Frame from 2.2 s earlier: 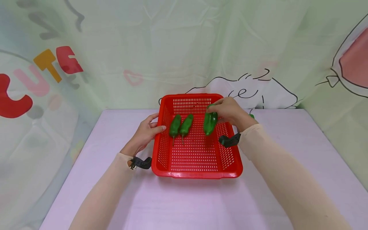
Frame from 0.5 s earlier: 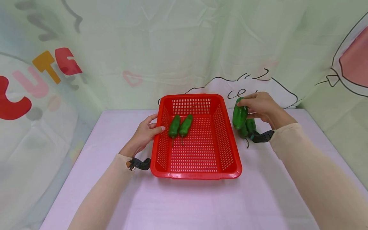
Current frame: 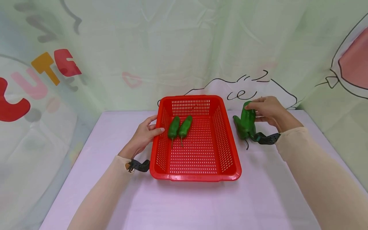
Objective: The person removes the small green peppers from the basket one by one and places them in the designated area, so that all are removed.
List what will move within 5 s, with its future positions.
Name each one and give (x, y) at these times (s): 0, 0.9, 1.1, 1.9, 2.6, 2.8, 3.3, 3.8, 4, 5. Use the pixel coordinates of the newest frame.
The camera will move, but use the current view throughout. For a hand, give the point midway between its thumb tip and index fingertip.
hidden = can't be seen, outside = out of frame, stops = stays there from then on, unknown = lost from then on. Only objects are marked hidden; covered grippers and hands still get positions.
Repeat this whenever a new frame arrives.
stout green pepper: (248, 118) (260, 121) (261, 122) (262, 126) stops
right hand: (255, 105) (268, 110) (269, 112) (269, 116) (269, 116) (270, 114) (270, 103) (248, 100) (236, 100) (202, 112)

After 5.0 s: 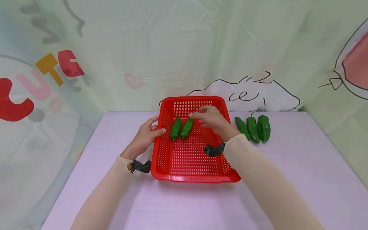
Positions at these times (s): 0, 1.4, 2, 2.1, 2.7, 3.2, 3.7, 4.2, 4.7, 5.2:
green pepper with long stem: (187, 128) (185, 129) (186, 130) (186, 130) (188, 129) (192, 128) (202, 126) (219, 127) (236, 130) (251, 139)
right hand: (204, 113) (194, 127) (194, 129) (194, 129) (195, 129) (200, 127) (210, 126) (228, 128) (246, 130) (260, 137)

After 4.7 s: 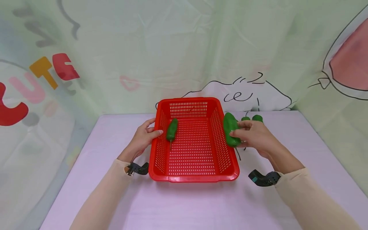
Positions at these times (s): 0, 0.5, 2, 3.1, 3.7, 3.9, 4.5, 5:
green pepper with long stem: (231, 130) (246, 137) (245, 158) stops
right hand: (241, 129) (255, 136) (254, 158) (257, 144) (233, 122) (227, 120) (206, 114) (195, 115)

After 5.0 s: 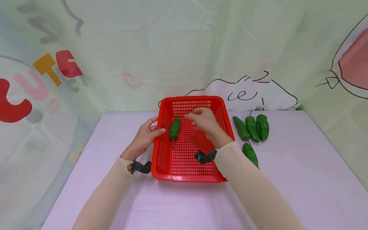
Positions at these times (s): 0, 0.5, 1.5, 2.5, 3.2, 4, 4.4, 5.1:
green pepper with long stem: (175, 128) (175, 128) (174, 129) (173, 129) (177, 125) (186, 126) (194, 129) (210, 130)
right hand: (198, 113) (190, 115) (181, 125) (180, 130) (185, 126) (196, 127) (203, 129) (221, 132)

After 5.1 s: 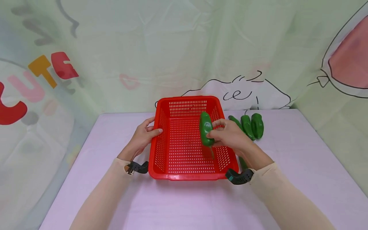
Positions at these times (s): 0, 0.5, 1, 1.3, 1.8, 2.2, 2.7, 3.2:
green pepper with long stem: (206, 129) (220, 130) (232, 132) (239, 133) (251, 138) (256, 143) (258, 153) hidden
right hand: (217, 131) (231, 132) (243, 133) (251, 135) (262, 139) (267, 145) (270, 153) unknown

